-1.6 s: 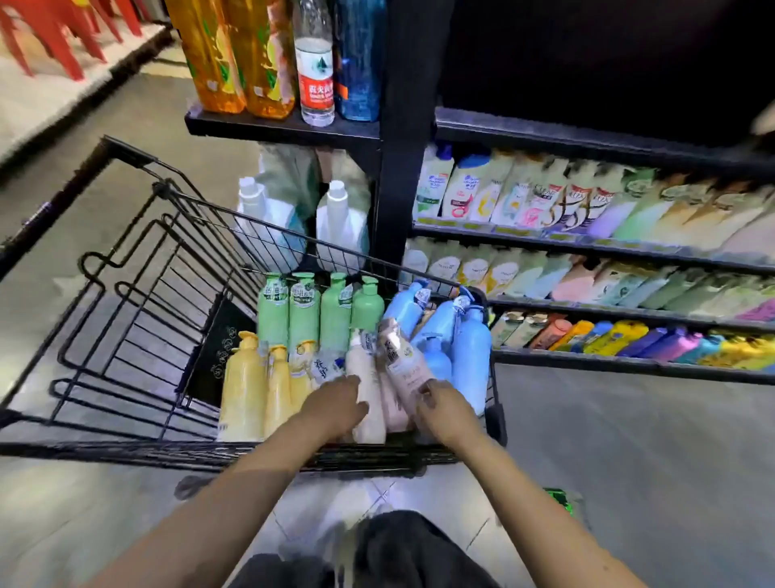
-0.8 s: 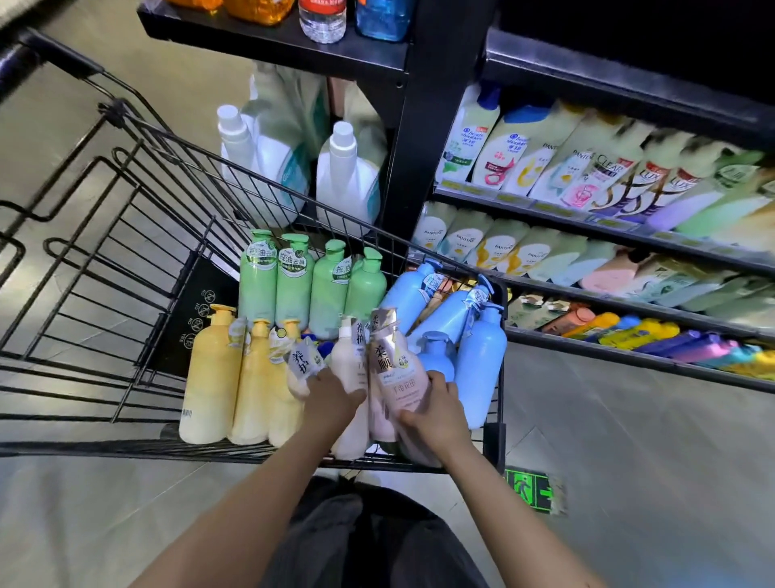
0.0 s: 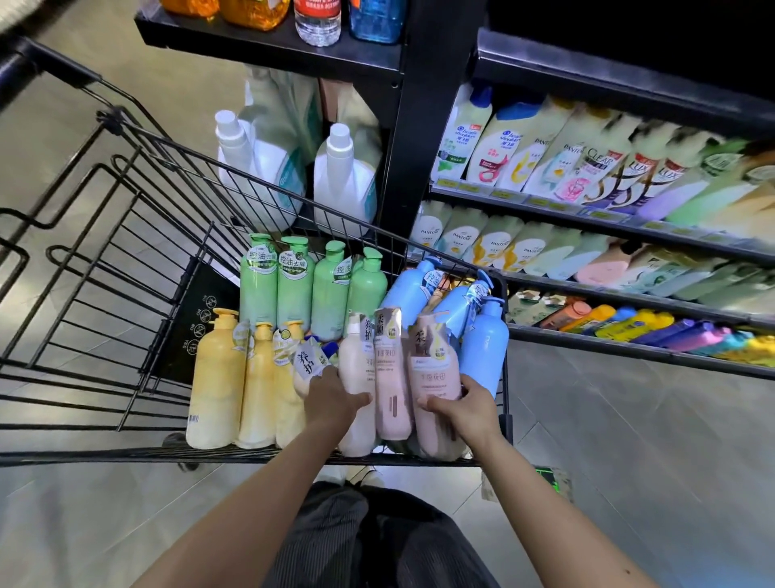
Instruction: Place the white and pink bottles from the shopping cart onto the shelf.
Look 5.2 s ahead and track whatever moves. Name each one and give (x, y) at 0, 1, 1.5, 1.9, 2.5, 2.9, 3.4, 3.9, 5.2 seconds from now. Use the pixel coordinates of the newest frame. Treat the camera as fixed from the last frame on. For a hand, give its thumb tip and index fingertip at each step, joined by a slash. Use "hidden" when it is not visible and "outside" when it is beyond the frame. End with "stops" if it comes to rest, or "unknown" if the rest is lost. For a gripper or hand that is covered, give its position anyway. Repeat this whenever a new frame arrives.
white pump bottle: (357, 388) (519, 337) outside outside outside outside outside outside outside
pink pump bottle: (435, 388) (621, 366) outside outside outside outside outside outside outside
left hand: (371, 393)/(340, 378) (511, 320)/(519, 326) outside/(772, 341) outside outside outside outside outside outside
right hand: (423, 404)/(439, 386) (592, 356)/(589, 346) outside outside outside outside outside outside outside

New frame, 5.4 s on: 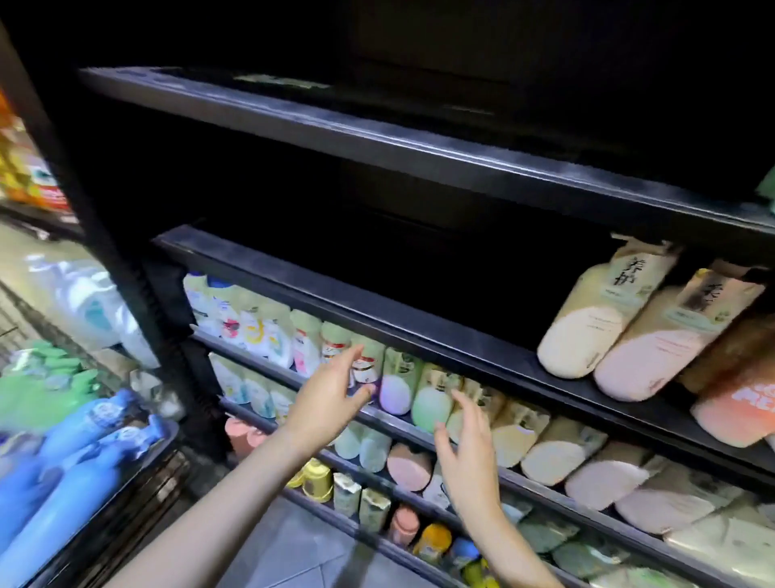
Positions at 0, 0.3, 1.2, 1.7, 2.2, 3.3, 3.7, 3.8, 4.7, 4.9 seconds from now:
white pump bottle: hidden outside outside outside outside outside outside (1, 463) (340, 347) (382, 315)
pink pump bottle: outside outside outside outside outside outside (61, 478) (98, 510) (419, 400) (455, 363)
left hand: (373, 382)/(362, 341) (91, 570)/(83, 517) outside outside outside outside outside outside/(30, 430) (349, 345)/(342, 318) (394, 311)/(385, 292)
right hand: (441, 423)/(451, 392) (191, 535)/(211, 495) outside outside outside/(2, 481) outside/(13, 428) (54, 492)/(102, 467) (88, 518)/(132, 493) (400, 401)/(445, 385) (441, 363)/(474, 349)

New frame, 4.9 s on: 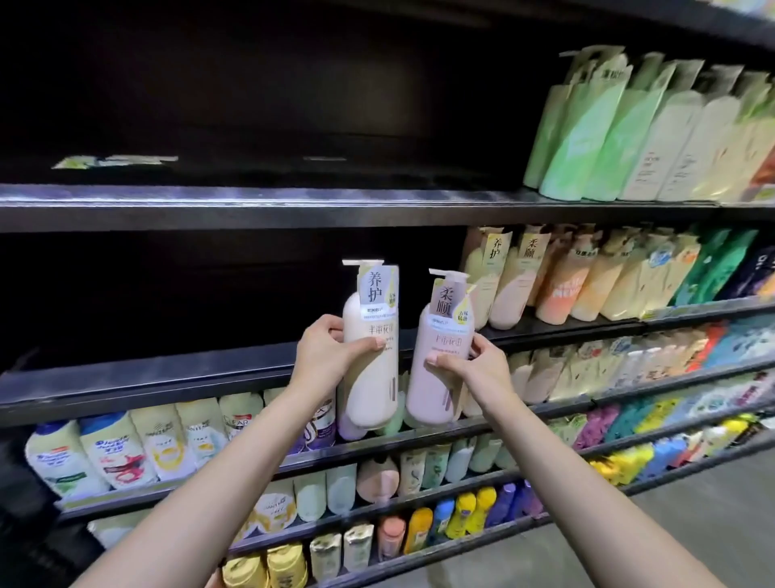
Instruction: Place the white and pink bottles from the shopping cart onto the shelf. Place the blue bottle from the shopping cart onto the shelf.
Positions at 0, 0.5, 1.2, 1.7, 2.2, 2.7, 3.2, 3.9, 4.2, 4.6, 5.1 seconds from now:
white pump bottle: (371, 349) (398, 294) (392, 279) (390, 278) (390, 276) (392, 276) (395, 278) (384, 293) stops
pink pump bottle: (440, 354) (440, 292) (429, 280) (426, 280) (427, 279) (429, 278) (431, 280) hidden hidden hidden hidden
left hand: (384, 340)/(358, 330) (405, 287)/(378, 284) (388, 290)/(372, 270) (390, 306)/(372, 287) (390, 302)/(369, 285) (389, 304)/(371, 285) (389, 312)/(371, 297) outside outside outside outside
right hand: (431, 360)/(443, 339) (430, 301)/(439, 284) (418, 296)/(428, 282) (413, 315)/(430, 308) (417, 315)/(427, 309) (419, 315)/(430, 313) (421, 325)/(438, 315) outside outside outside outside

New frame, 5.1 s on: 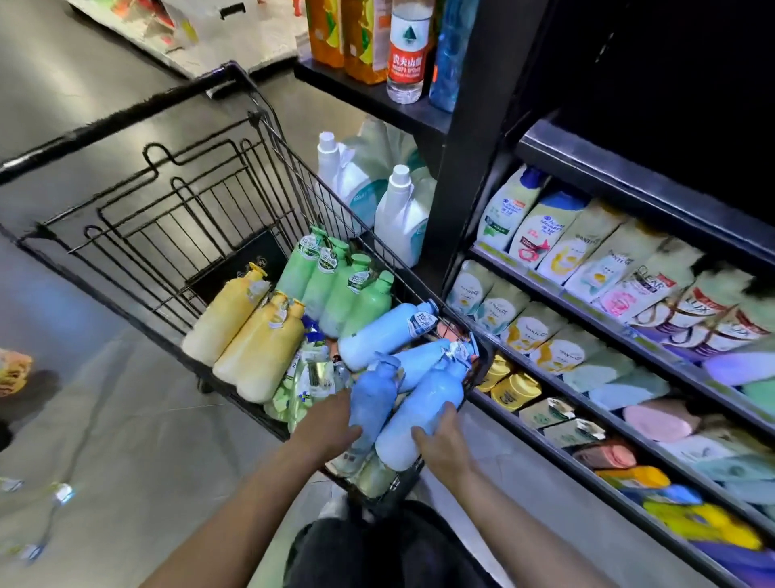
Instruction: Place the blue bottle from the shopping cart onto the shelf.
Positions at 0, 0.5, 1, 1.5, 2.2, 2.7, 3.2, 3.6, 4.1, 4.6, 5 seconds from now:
blue pump bottle: (367, 412) (368, 412) (368, 413) (350, 391) (404, 345) (587, 377) outside outside outside outside outside
blue pump bottle: (421, 412) (424, 409) (424, 411) (397, 396) (467, 398) (656, 444) outside outside outside outside outside
left hand: (363, 426)/(349, 394) (367, 430)/(351, 396) (377, 424)/(361, 395) (358, 410)/(350, 381) (413, 366)/(419, 327) (618, 403)/(597, 350) outside outside outside outside outside
right hand: (416, 429)/(446, 407) (404, 396)/(452, 415) (411, 394)/(455, 416) (372, 407)/(418, 396) (449, 399)/(497, 384) (630, 453)/(683, 430) outside outside outside outside outside

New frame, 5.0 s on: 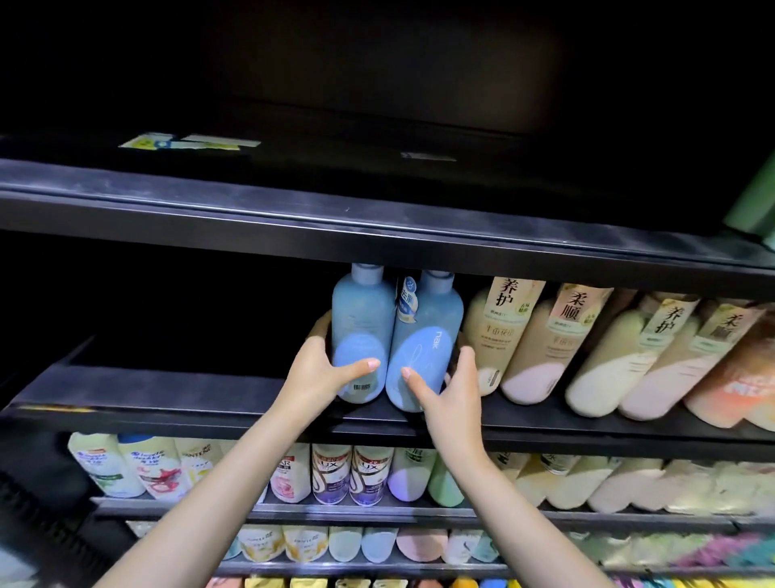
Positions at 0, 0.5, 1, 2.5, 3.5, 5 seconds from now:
blue pump bottle: (362, 336) (364, 330) (369, 310) (371, 285) stops
blue pump bottle: (424, 343) (424, 334) (419, 316) (422, 298) stops
left hand: (378, 366)/(350, 322) (370, 369)/(338, 363) (375, 339)/(346, 317) outside outside outside
right hand: (399, 371)/(437, 362) (406, 382)/(439, 369) (409, 358)/(427, 358) outside outside outside

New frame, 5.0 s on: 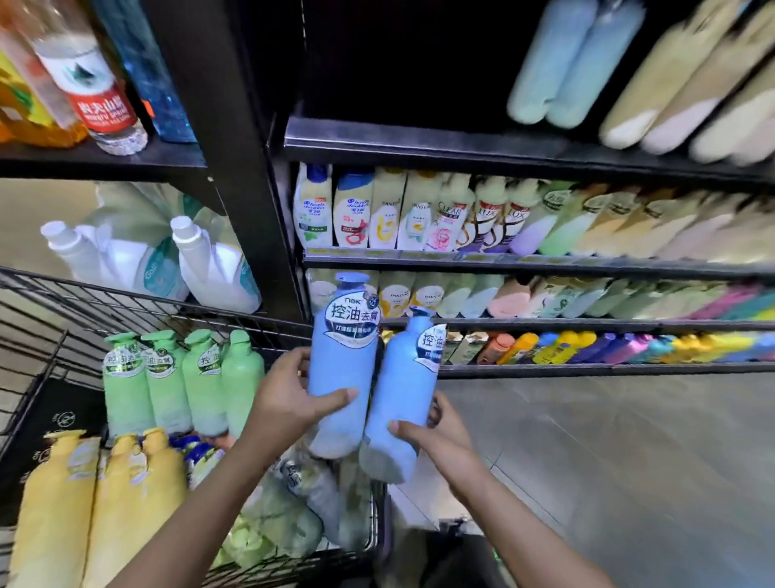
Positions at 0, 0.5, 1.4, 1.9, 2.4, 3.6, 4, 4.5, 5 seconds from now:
blue pump bottle: (341, 370) (609, 328) (635, 138) (608, 74) (580, 74) (576, 68) (570, 71) stops
blue pump bottle: (403, 400) (632, 331) (675, 161) (652, 86) (631, 81) (619, 77) stops
left hand: (355, 395)/(328, 359) (604, 350)/(534, 308) (627, 169)/(572, 144) (608, 103)/(562, 78) (575, 113)/(535, 87) (554, 121)/(530, 100) (550, 118)/(519, 117) (536, 168)/(524, 135) (486, 384)/(465, 341)
right hand: (392, 437)/(408, 403) (595, 370)/(614, 327) (634, 200)/(646, 173) (601, 128)/(637, 98) (581, 129)/(622, 97) (584, 130)/(613, 115) (584, 125)/(612, 116) (584, 169)/(594, 152) (529, 383)/(518, 355)

